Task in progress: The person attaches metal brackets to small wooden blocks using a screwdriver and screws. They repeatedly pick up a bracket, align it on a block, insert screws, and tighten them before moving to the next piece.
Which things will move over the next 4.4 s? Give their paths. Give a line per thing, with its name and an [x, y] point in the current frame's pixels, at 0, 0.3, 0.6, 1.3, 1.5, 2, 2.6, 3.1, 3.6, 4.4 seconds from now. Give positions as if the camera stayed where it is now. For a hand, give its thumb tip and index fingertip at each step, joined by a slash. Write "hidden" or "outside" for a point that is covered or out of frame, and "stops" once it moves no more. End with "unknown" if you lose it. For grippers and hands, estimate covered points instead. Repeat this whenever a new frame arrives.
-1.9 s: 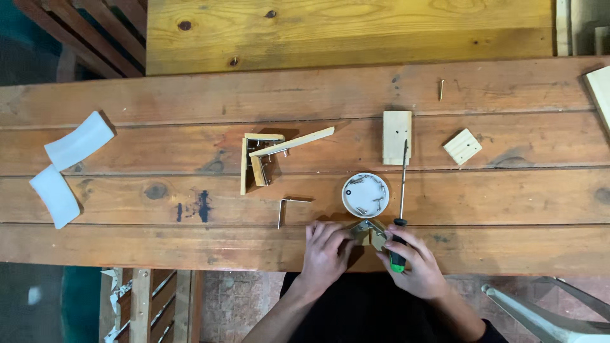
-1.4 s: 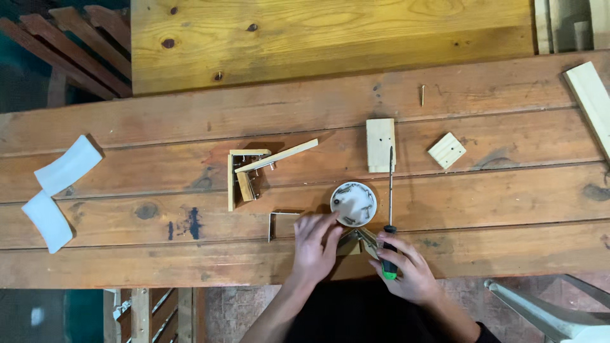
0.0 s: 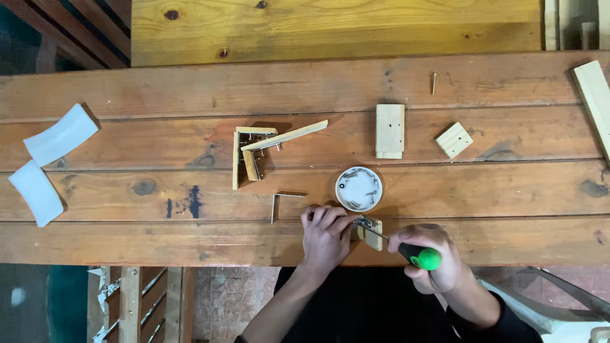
screwdriver with black and green handle: [404, 248] [405, 249] [405, 253] [395, 258] [395, 261] [396, 253] [405, 249] [400, 251] [445, 265] [400, 210]
small pale wooden block: [374, 234] [377, 232] [376, 232] [373, 227] [373, 226] [373, 225] [372, 222] [372, 225] [375, 233] [373, 232]
left hand: [352, 220]/[358, 215] [352, 221]/[349, 225] [351, 220]/[350, 223] [352, 218]/[350, 222] [354, 220]/[352, 222] [354, 219]/[356, 216] stops
right hand: [411, 271]/[402, 237] [414, 276]/[397, 243] [410, 273]/[397, 246] [384, 282]/[382, 248] [389, 281]/[380, 254] [392, 264]/[379, 244] [388, 254]/[375, 237] [379, 262]/[382, 246] [421, 251]/[418, 252] [385, 252]/[381, 216]

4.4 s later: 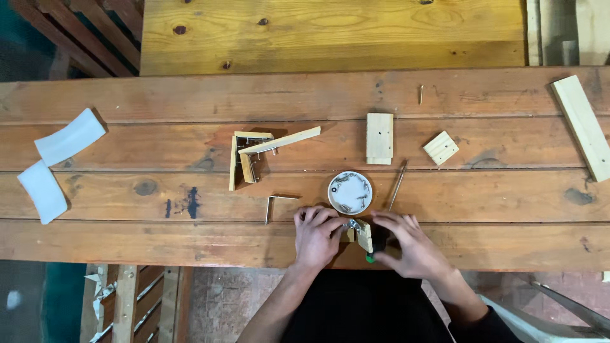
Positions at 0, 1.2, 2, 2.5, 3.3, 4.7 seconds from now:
screwdriver with black and green handle: [388, 213] [389, 208] [389, 208] [389, 208] [377, 217] [420, 273]
metal angle bracket: [353, 224] [351, 225] [351, 237] [344, 240] [338, 240] [341, 235]
small pale wooden block: [364, 236] [364, 242] [361, 252] [352, 255] [346, 254] [348, 249]
left hand: [347, 226]/[347, 223] [343, 219]/[340, 205] [348, 242]/[347, 228] [354, 247]/[348, 233] [350, 243]/[341, 234] [350, 236]/[341, 230]
right hand: [375, 256]/[371, 220] [353, 257]/[359, 225] [352, 270]/[363, 236] [352, 272]/[356, 237] [400, 252]/[376, 235] [416, 285]/[412, 267]

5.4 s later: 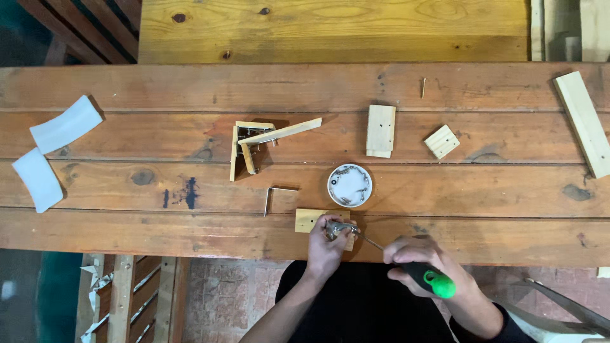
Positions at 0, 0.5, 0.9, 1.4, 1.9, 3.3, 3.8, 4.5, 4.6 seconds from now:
screwdriver with black and green handle: [408, 265] [401, 261] [399, 272] [394, 272] [403, 265] [392, 199] stops
right hand: [390, 271]/[399, 259] [387, 276]/[391, 258] [382, 289]/[388, 268] [380, 288]/[388, 266] [384, 279]/[387, 264] [357, 237]/[358, 232] [358, 237]/[354, 232] [355, 234]/[350, 224] [355, 231]/[349, 223]

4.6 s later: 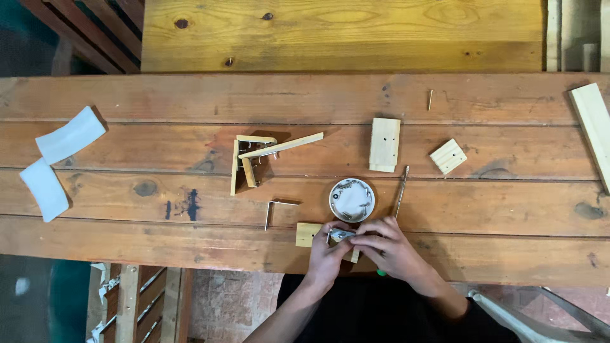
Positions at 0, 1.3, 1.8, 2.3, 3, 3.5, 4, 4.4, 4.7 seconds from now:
screwdriver with black and green handle: [396, 210] [396, 210] [394, 225] [406, 307] [406, 305] [393, 301] [387, 306] [381, 299] [384, 301]
metal angle bracket: [340, 234] [350, 249] [349, 242] [356, 242] stops
left hand: [352, 239]/[348, 228] [341, 242]/[348, 231] [337, 235]/[346, 227] [348, 236]/[351, 225] stops
right hand: [356, 247]/[351, 240] [362, 256]/[362, 245] [394, 270]/[367, 251] [400, 322]/[413, 309] [404, 327]/[415, 305] [376, 310]/[382, 293] [372, 326]/[384, 296] [370, 309]/[374, 288] [368, 314]/[388, 296]

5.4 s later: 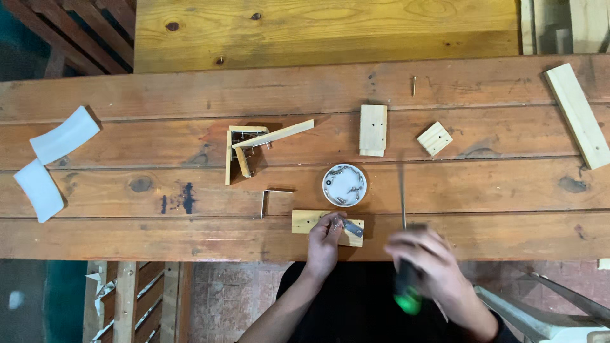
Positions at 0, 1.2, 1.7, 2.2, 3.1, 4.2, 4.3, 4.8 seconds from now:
screwdriver with black and green handle: [405, 252] [392, 197] stops
metal angle bracket: [351, 227] [345, 227] [343, 225] [345, 224] [337, 222] [285, 234] [285, 233] [327, 228]
small pale wooden block: [351, 235] [358, 245] [356, 244] [351, 240] [339, 232] [324, 224] [323, 223] [383, 209]
longer yellowish wooden block: [315, 221] [315, 221] [315, 221] [315, 221] [315, 221] [308, 221] [307, 219] [369, 201]
left hand: [339, 221]/[345, 218] [343, 222]/[353, 220] [347, 223]/[355, 223] [341, 219]/[350, 222] [326, 216]/[328, 212] [297, 237]/[298, 218] [295, 234]/[297, 216] [345, 223]/[346, 219]
right hand: [391, 258]/[390, 251] [350, 231]/[351, 228] [352, 228]/[346, 229] [353, 231]/[350, 229] [339, 254]/[341, 216] [326, 234]/[330, 224] [325, 231]/[329, 223] [379, 222]/[391, 210]

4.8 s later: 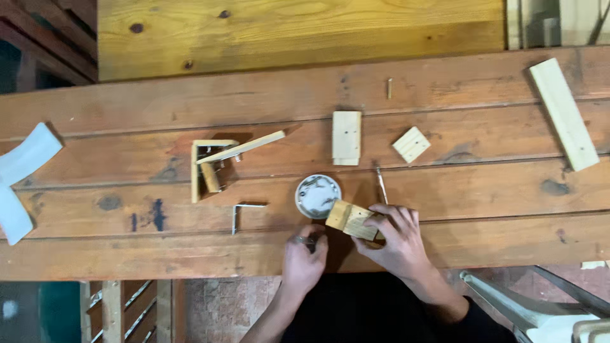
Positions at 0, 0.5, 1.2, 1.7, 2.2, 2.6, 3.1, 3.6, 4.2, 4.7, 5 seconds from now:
screwdriver with black and green handle: [384, 195] [384, 195] [384, 195] [384, 195] [384, 195] [384, 195] hidden hidden [424, 188] [390, 225] [379, 229]
metal angle bracket: [305, 241] [328, 245] [361, 252] [362, 223] [365, 218] [366, 200] [349, 160] [352, 160] [366, 213] [360, 241] [350, 242]
small pale wooden block: [360, 222] [427, 191] [387, 196] [387, 195] [387, 192] [385, 173] [381, 148] [377, 141] stops
longer yellowish wooden block: [343, 216] [419, 176] [383, 182] [385, 179] [383, 174] [383, 158] [381, 133] [377, 126] [373, 157] stops
left hand: [323, 235]/[325, 231] [418, 252]/[424, 245] [374, 245]/[377, 240] [377, 220]/[376, 192] [378, 214]/[371, 189] [379, 195]/[368, 175] [364, 153]/[341, 137] [360, 159]/[341, 139] [375, 211]/[376, 207] [361, 226]/[360, 224] [340, 233]/[342, 227]
right hand: [357, 235]/[368, 224] [417, 208]/[438, 193] [375, 210]/[394, 201] [382, 219]/[394, 194] [389, 218]/[391, 190] [384, 201]/[389, 173] [379, 173]/[386, 146] [378, 166]/[382, 140] [409, 211]/[425, 192] [380, 232]/[389, 214] [379, 232]/[387, 214]

